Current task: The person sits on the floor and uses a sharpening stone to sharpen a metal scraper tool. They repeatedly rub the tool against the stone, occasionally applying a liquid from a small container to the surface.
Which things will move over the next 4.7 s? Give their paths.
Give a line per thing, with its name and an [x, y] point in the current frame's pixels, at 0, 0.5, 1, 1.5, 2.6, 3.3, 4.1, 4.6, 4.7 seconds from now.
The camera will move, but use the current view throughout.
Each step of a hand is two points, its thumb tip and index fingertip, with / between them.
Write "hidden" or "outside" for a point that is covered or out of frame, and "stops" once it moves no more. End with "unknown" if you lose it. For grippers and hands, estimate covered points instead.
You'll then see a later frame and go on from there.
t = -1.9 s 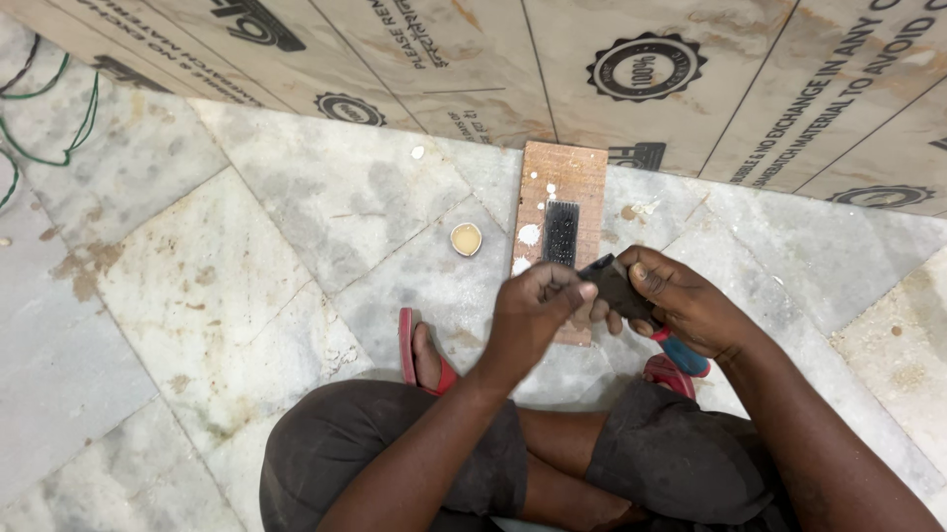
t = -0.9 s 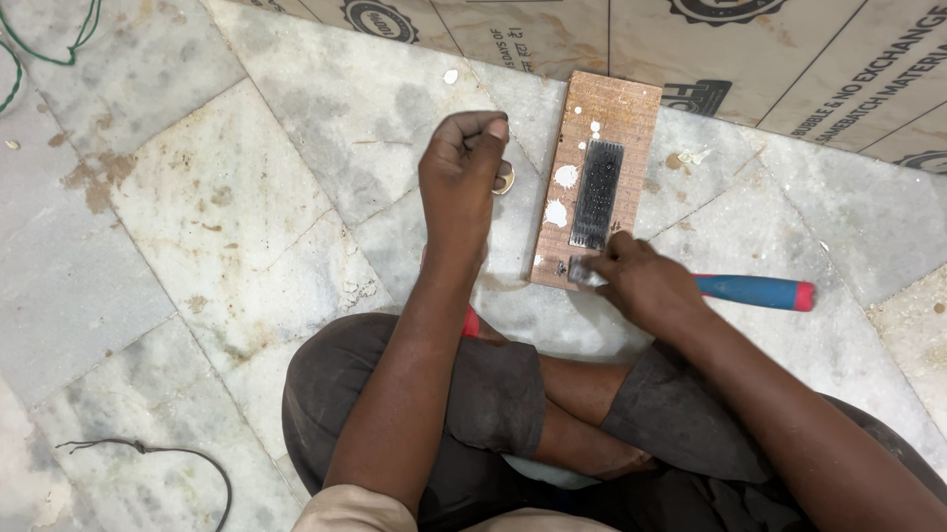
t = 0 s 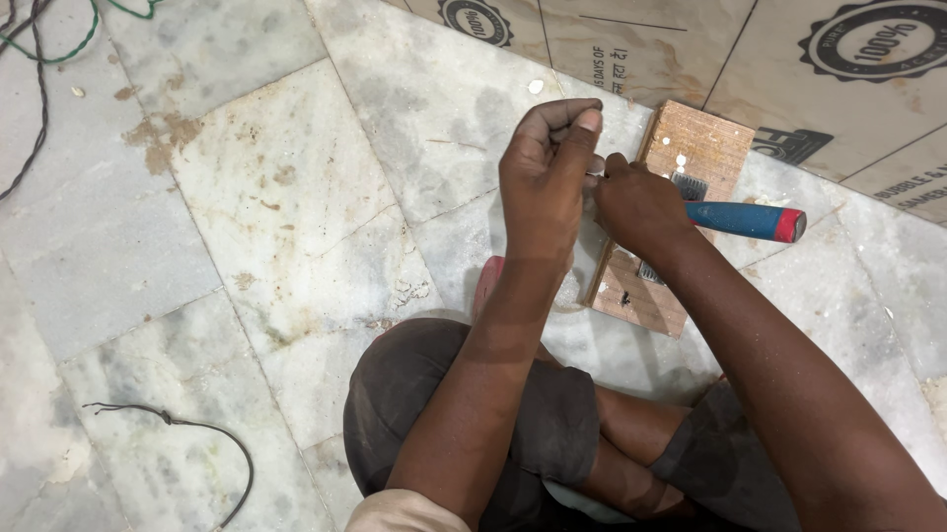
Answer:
metal scraper with blue and red handle: [690, 213] [690, 239] [765, 275] [833, 332] [778, 335] [796, 275] [780, 313] [781, 281] [779, 293]
left hand: [591, 119]/[594, 110] [600, 122]/[603, 113] [639, 147]/[639, 145] [684, 217]/[672, 218] [666, 360]/[677, 291] [678, 296]/[698, 226] [641, 331]/[679, 263] [650, 317]/[678, 252] [657, 308]/[685, 244]
right hand: [604, 208]/[606, 198] [602, 229]/[604, 197] [693, 262]/[703, 219] [741, 288]/[741, 259] [689, 301]/[686, 277] [708, 245]/[705, 216] [692, 294]/[684, 277] [697, 257]/[699, 234] [698, 248]/[705, 232]

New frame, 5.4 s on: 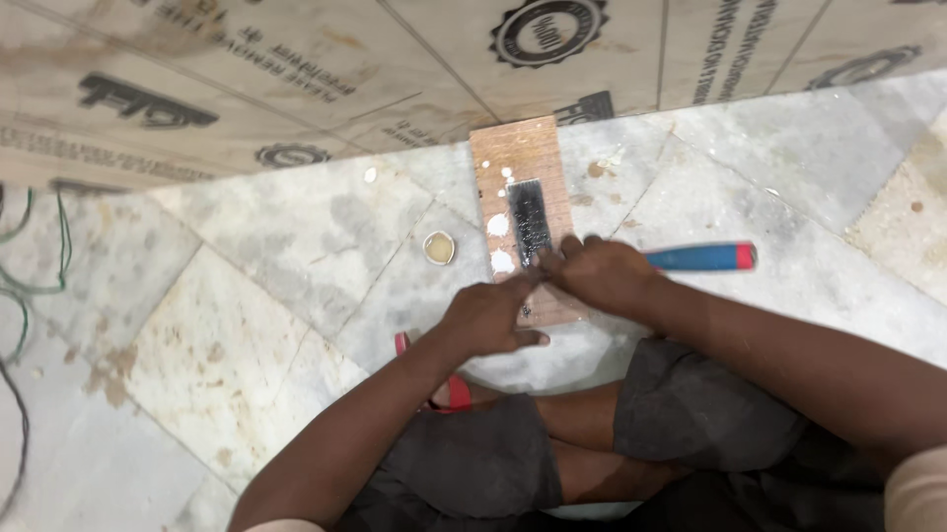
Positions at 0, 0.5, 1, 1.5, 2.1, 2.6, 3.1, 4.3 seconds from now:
metal scraper with blue and red handle: [642, 262] [641, 243] [639, 237] [637, 228] [643, 277] [638, 284] [638, 272] [634, 259]
left hand: [542, 346]/[540, 270] [539, 313]/[538, 237] [550, 301]/[550, 229] [551, 283]/[545, 212] [540, 340]/[544, 262] [533, 356]/[533, 277] [526, 361]/[530, 277] [546, 337]/[536, 263]
right hand: [559, 275]/[555, 253] [561, 252]/[554, 228] [560, 234]/[560, 213] [558, 226]/[558, 202] [561, 281]/[554, 258] [559, 287]/[548, 255] [556, 291]/[539, 256] [553, 278]/[541, 248]

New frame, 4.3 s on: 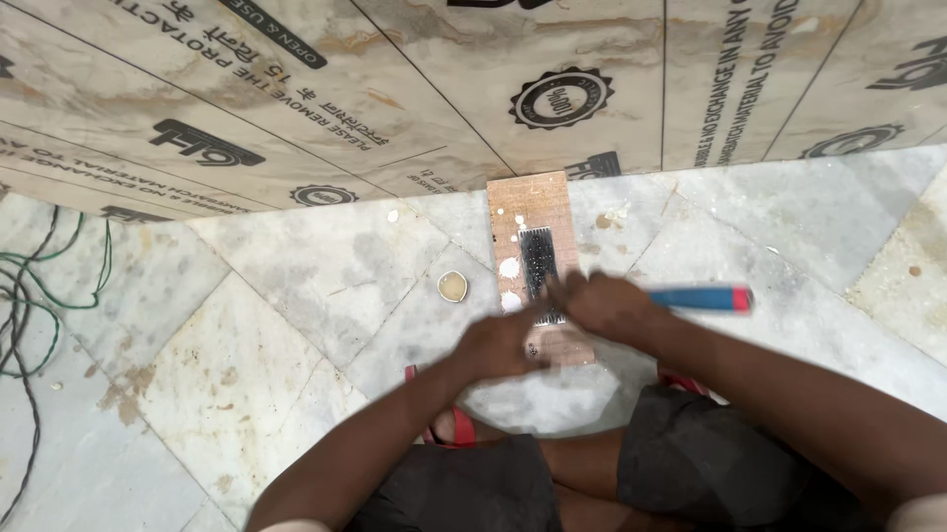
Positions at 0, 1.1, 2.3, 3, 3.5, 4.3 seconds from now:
metal scraper with blue and red handle: [644, 297] [644, 265] [663, 317] [654, 274] [658, 304] [627, 344]
left hand: [555, 369]/[548, 296] [552, 339]/[545, 267] [559, 388]/[558, 310] [562, 343]/[561, 269] [561, 360]/[558, 288] [575, 313]/[581, 316]
right hand: [564, 312]/[554, 281] [569, 277]/[556, 258] [582, 318]/[568, 286] [570, 275]/[570, 254] [577, 300]/[572, 278] [611, 265]/[586, 297]

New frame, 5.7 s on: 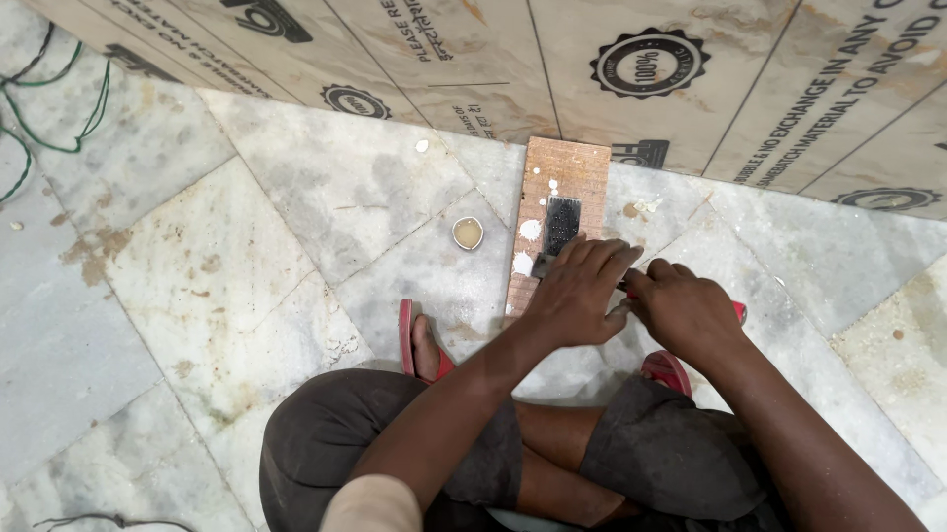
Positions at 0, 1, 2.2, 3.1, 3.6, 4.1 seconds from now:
metal scraper with blue and red handle: [633, 290] [629, 281] [630, 310] [637, 290] [641, 308] [637, 297]
left hand: [626, 310]/[634, 250] [619, 284]/[616, 272] [619, 319]/[615, 304] [632, 295]/[627, 282] [633, 308]/[623, 297] [627, 302]/[619, 293]
right hand: [634, 309]/[634, 286] [652, 301]/[655, 275] [658, 333]/[657, 300] [664, 313]/[670, 287] [670, 331]/[675, 304] [669, 323]/[664, 295]

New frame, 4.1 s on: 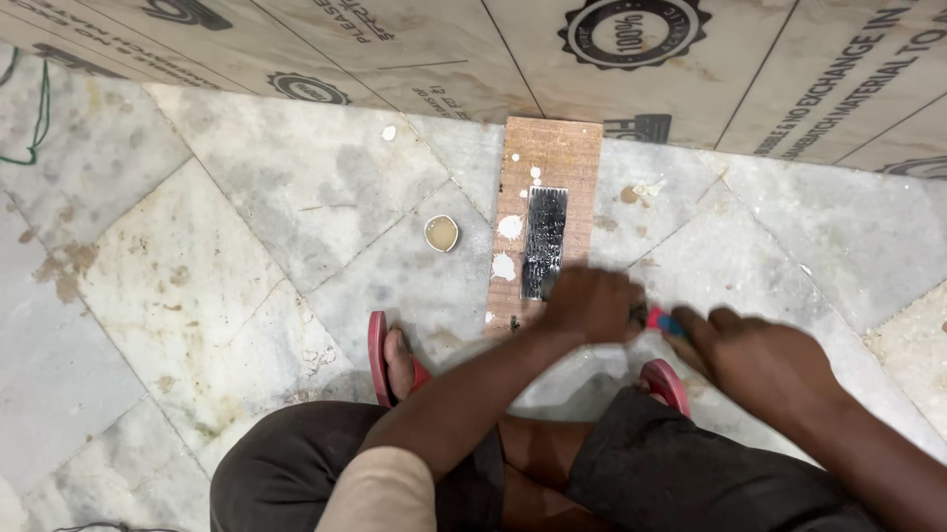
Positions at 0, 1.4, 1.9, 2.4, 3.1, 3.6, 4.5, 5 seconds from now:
metal scraper with blue and red handle: [645, 315] [641, 276] [639, 254] [635, 250] [643, 291] [636, 257] [654, 242] [653, 268]
left hand: [634, 319]/[626, 306] [635, 281]/[625, 268] [633, 256]/[624, 247] [636, 248]/[625, 242] [636, 293]/[625, 283] [630, 273]/[628, 256] [649, 246]/[640, 233] [646, 273]/[641, 263]
right hand: [680, 350]/[677, 313] [674, 319]/[680, 291] [670, 289]/[687, 272] [661, 281]/[682, 263] [679, 333]/[687, 303] [665, 301]/[686, 280] [681, 279]/[702, 257] [679, 306]/[693, 283]

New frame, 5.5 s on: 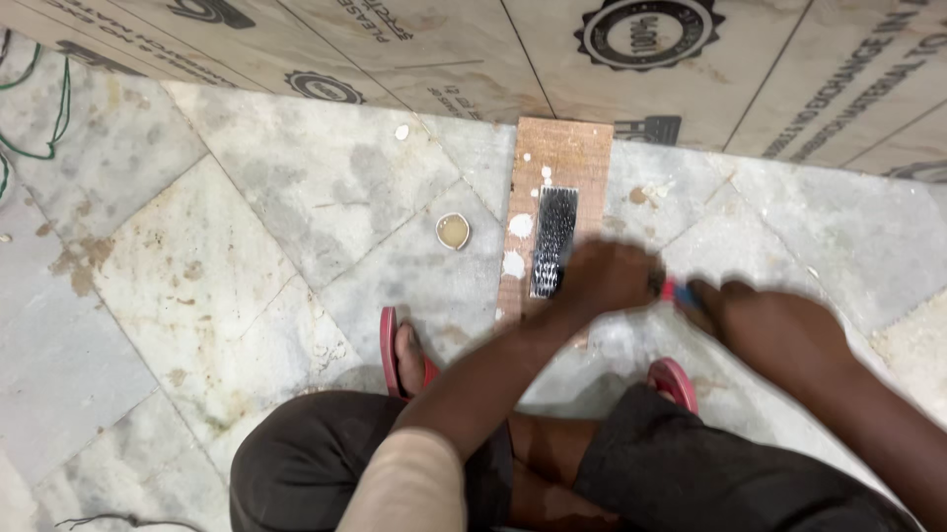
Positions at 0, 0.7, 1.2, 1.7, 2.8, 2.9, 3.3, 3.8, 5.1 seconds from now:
metal scraper with blue and red handle: [660, 288] [662, 249] [672, 302] [681, 298] [684, 293] [686, 292] [688, 292] [686, 316] [680, 297]
left hand: [654, 288]/[649, 276] [657, 257]/[648, 241] [660, 307]/[655, 289] [665, 304]/[654, 287] [653, 289]/[652, 275] [654, 288]/[651, 274] [661, 299]/[658, 276] [657, 315]/[652, 302] [652, 290]/[643, 282]
right hand: [689, 312]/[708, 293] [692, 274]/[716, 255] [700, 336]/[715, 308] [682, 316]/[684, 287] [669, 303]/[680, 294] [663, 306]/[688, 293] [667, 308]/[691, 286] [668, 326]/[683, 314] [675, 310]/[670, 288]

